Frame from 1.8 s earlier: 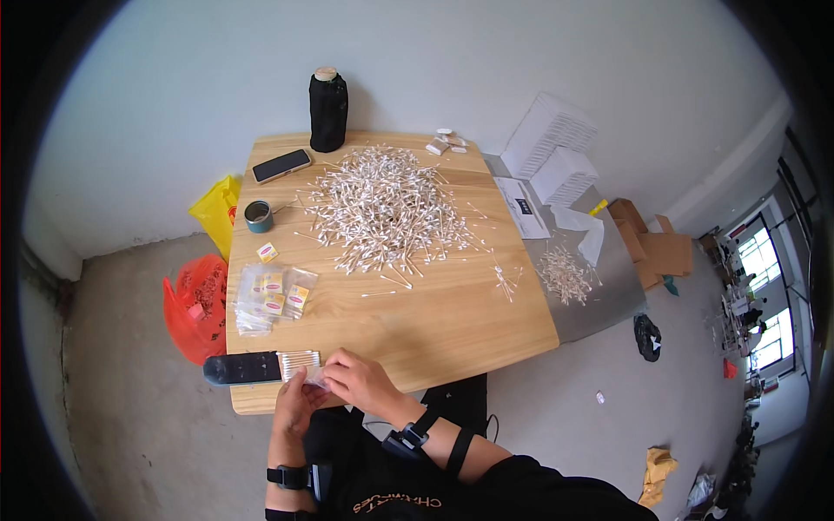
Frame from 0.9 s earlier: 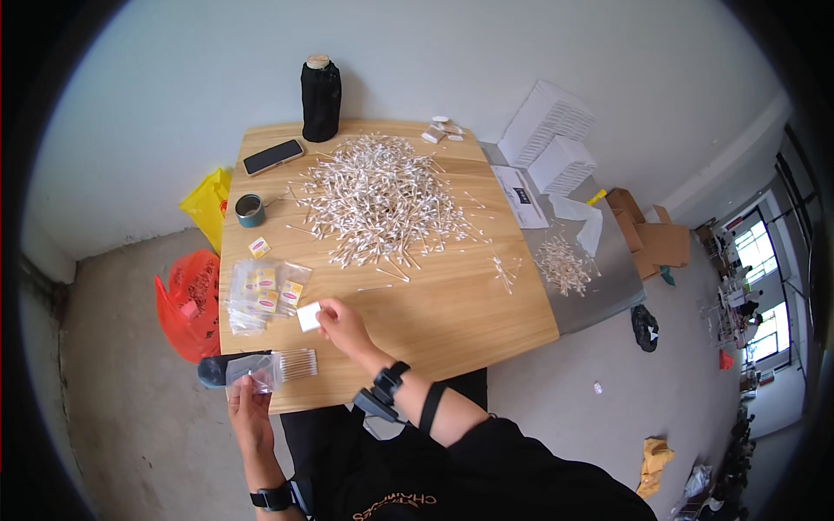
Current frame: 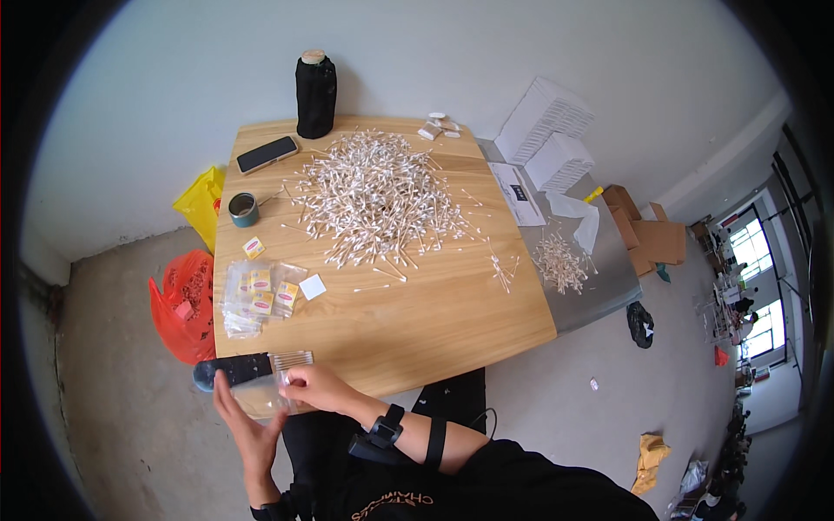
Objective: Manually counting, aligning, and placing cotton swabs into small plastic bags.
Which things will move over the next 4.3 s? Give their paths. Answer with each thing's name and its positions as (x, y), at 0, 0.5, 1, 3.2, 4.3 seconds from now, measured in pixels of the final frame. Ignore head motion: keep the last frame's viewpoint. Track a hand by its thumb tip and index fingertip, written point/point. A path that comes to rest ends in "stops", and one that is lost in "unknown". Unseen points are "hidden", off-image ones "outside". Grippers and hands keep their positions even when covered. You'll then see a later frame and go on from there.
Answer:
small clear plastic bag: (261, 395) (288, 414) (286, 418) (209, 403) (226, 374)
left hand: (274, 406)/(215, 377) (312, 436)/(282, 389) (305, 438)/(278, 392) (227, 415)/(199, 387) (232, 391)/(228, 351)
right hand: (280, 386)/(284, 391) (289, 410)/(294, 409) (291, 409)/(292, 409) (301, 379)/(301, 376) (322, 350)/(323, 335)

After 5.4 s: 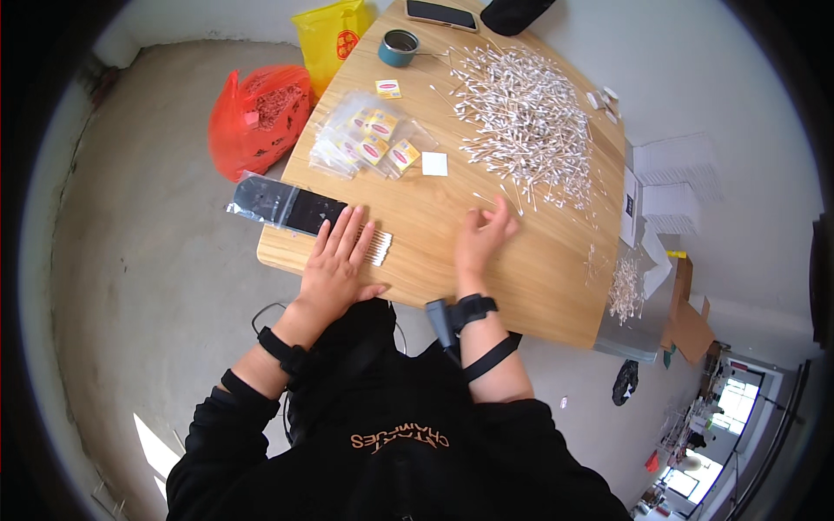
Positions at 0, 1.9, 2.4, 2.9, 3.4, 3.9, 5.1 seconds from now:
row of aligned cotton swabs: (373, 244) (378, 244) (359, 232) (324, 219) (326, 218) (328, 215) (305, 212)
single cotton swab: (487, 202) (391, 234) hidden hidden hidden hidden hidden
left hand: (385, 291)/(370, 220) (372, 300)/(373, 223) (371, 278)/(356, 216) (343, 272)/(311, 197) (352, 263)/(314, 192) (347, 268)/(314, 193) (281, 213)/(276, 214)
right hand: (472, 213)/(495, 195) (400, 225)/(401, 213) (363, 218)/(378, 197) (370, 200)/(390, 165) (357, 194)/(361, 158) (330, 234)/(354, 183) (326, 185)/(320, 156)

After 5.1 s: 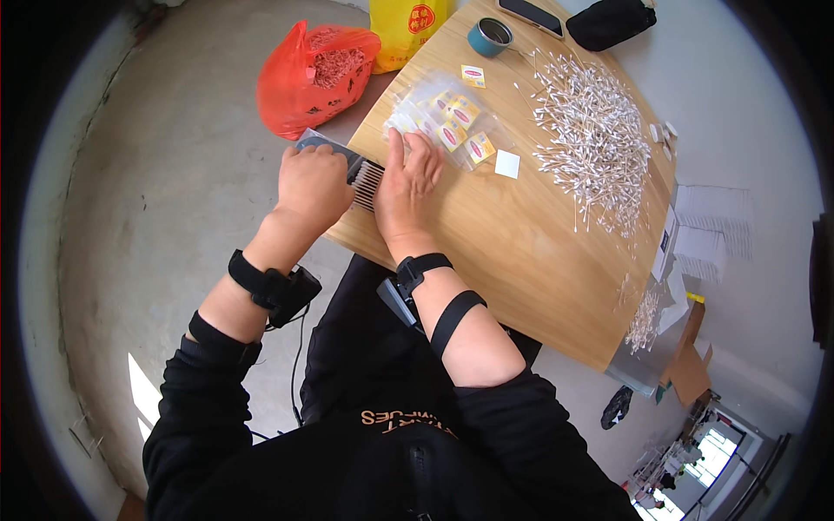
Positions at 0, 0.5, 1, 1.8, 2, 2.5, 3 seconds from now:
row of aligned cotton swabs: (366, 184) (349, 175) (343, 171) (349, 172) (351, 174) (351, 173) (336, 168)
single cotton swab: hidden (338, 199) (338, 199) (330, 199) (379, 196) (507, 197) (507, 197)
left hand: (338, 179)/(332, 179) (322, 162)/(305, 134) (329, 140)/(329, 147) (327, 136)/(326, 143) stops
right hand: (393, 160)/(394, 128) (373, 148)/(378, 120) (370, 146)/(378, 117) (346, 206)/(351, 202) (357, 220)/(362, 218) (389, 175)/(408, 153) (349, 154)/(377, 131)

